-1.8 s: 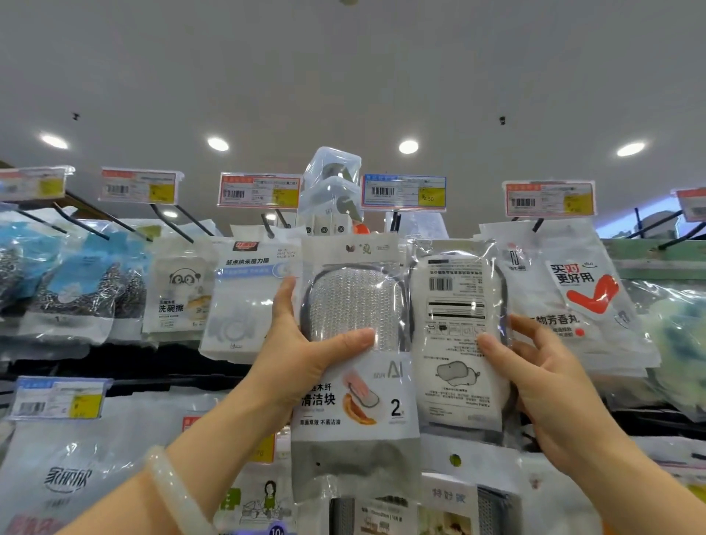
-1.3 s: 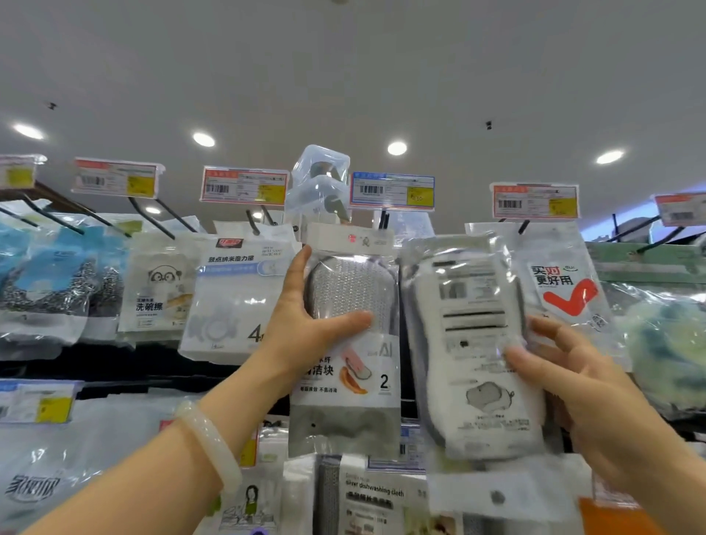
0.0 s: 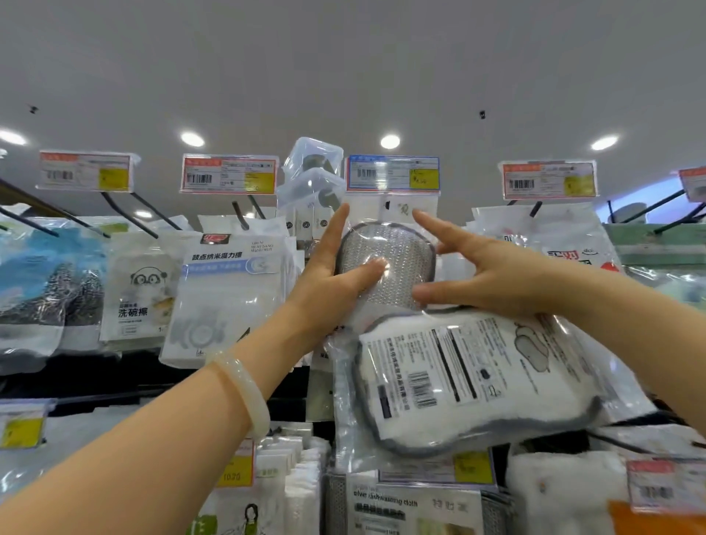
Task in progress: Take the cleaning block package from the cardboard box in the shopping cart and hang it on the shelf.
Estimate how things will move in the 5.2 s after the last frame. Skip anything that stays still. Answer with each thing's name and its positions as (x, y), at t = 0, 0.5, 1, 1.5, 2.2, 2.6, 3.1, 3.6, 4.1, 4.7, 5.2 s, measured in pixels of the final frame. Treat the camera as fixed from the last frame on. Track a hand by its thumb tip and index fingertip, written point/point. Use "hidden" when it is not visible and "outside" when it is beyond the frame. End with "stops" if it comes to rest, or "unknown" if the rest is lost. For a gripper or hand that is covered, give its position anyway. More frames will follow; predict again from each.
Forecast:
silver cleaning block package: (384, 307) (384, 287) (385, 284) (386, 308) (392, 387) (392, 387) hidden hidden hidden hidden hidden
silver cleaning block package: (477, 381) (460, 347) (457, 347) (440, 372) (368, 324) (450, 311) (388, 376) (408, 330) (393, 313) (386, 313) (373, 329)
left hand: (380, 262)/(351, 200) (401, 271)/(355, 189) (395, 283)/(357, 207) (388, 282)/(359, 259) (383, 327)/(343, 294) (474, 420)/(441, 354) (418, 350)/(387, 239) (435, 307)/(381, 202) (406, 294)/(362, 208) (401, 345)/(361, 263) (370, 360)/(355, 251)
right hand: (411, 294)/(401, 200) (397, 270)/(402, 195) (395, 279)/(402, 216) (389, 302)/(395, 250) (472, 224)/(475, 217) (446, 295)/(427, 290) (426, 331)/(450, 266) (421, 272)/(416, 213) (391, 263)/(401, 209) (390, 318)/(398, 258) (358, 337)/(357, 262)

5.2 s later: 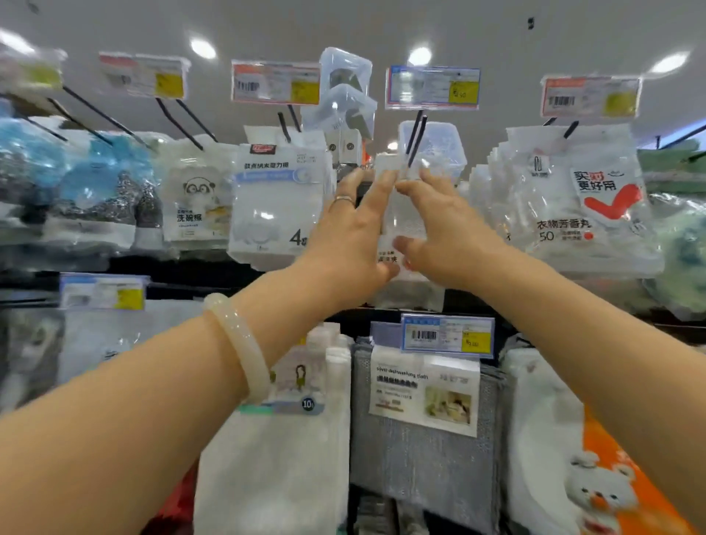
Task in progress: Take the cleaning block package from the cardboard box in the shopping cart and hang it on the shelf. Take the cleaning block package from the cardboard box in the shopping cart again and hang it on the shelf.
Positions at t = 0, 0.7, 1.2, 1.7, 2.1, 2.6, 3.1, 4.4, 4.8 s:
right hand: (390, 239)/(392, 175) outside unknown

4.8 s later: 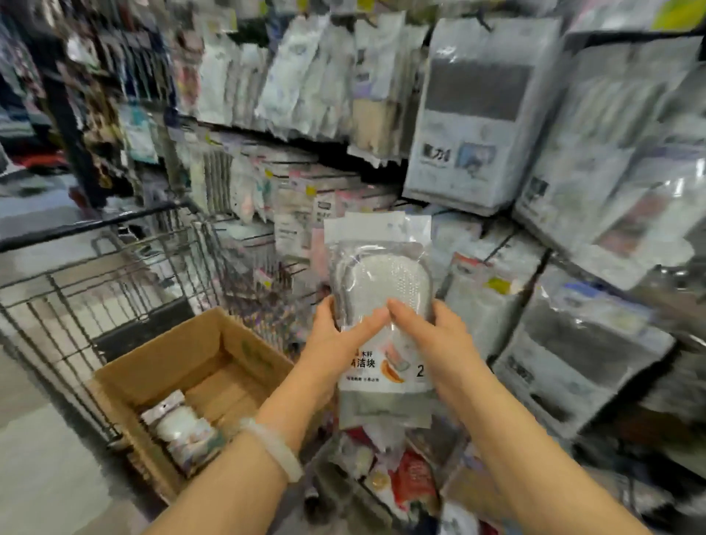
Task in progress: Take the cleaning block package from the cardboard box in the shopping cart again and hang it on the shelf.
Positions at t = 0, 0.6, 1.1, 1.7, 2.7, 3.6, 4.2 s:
silver cleaning block package: (383, 322) outside hidden hidden hidden hidden hidden
silver cleaning block package: (373, 311) outside hidden hidden hidden hidden hidden

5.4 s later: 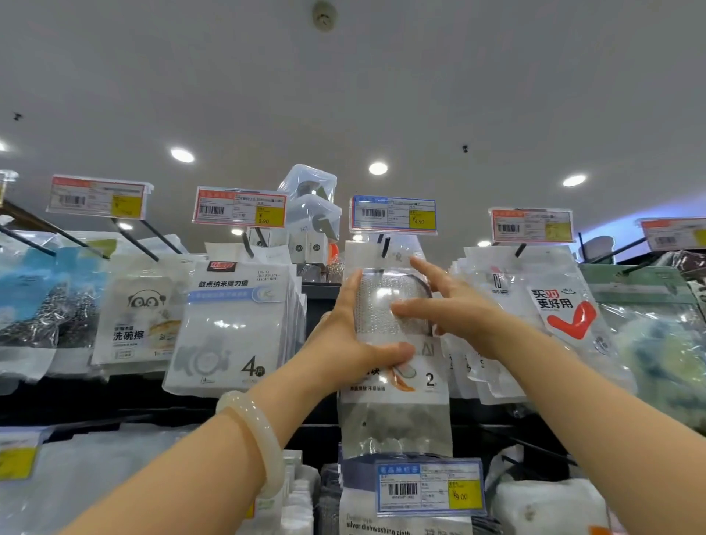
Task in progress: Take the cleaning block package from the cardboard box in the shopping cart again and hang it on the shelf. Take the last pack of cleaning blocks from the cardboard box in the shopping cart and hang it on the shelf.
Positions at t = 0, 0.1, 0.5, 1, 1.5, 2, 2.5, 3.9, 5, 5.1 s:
silver cleaning block package: (392, 347) (391, 349) (380, 344) (374, 345) stops
left hand: (413, 349)/(361, 261) (408, 349)/(358, 264) (380, 393)/(353, 307) (300, 414)/(285, 306) unknown
right hand: (393, 306)/(406, 255) (392, 307)/(404, 257) (372, 345)/(384, 287) (267, 363)/(283, 307) unknown

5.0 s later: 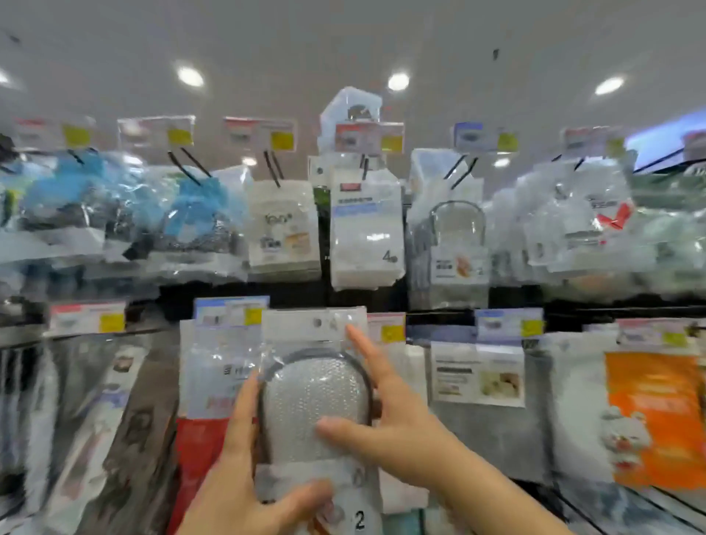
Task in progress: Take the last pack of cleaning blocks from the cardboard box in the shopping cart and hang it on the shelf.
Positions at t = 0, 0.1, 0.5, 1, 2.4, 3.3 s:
silver cleaning block package: (318, 447) (420, 387) (513, 269) (504, 229) (484, 239) (493, 235)
left hand: (339, 510)/(265, 370) (421, 449)/(343, 316) (511, 280)/(451, 209) (503, 238)/(457, 170) (488, 278)/(452, 220) (485, 265)/(448, 219)
right hand: (314, 422)/(347, 316) (396, 370)/(424, 275) (495, 250)/(498, 194) (495, 207)/(501, 155) (478, 263)/(501, 219) (484, 248)/(507, 214)

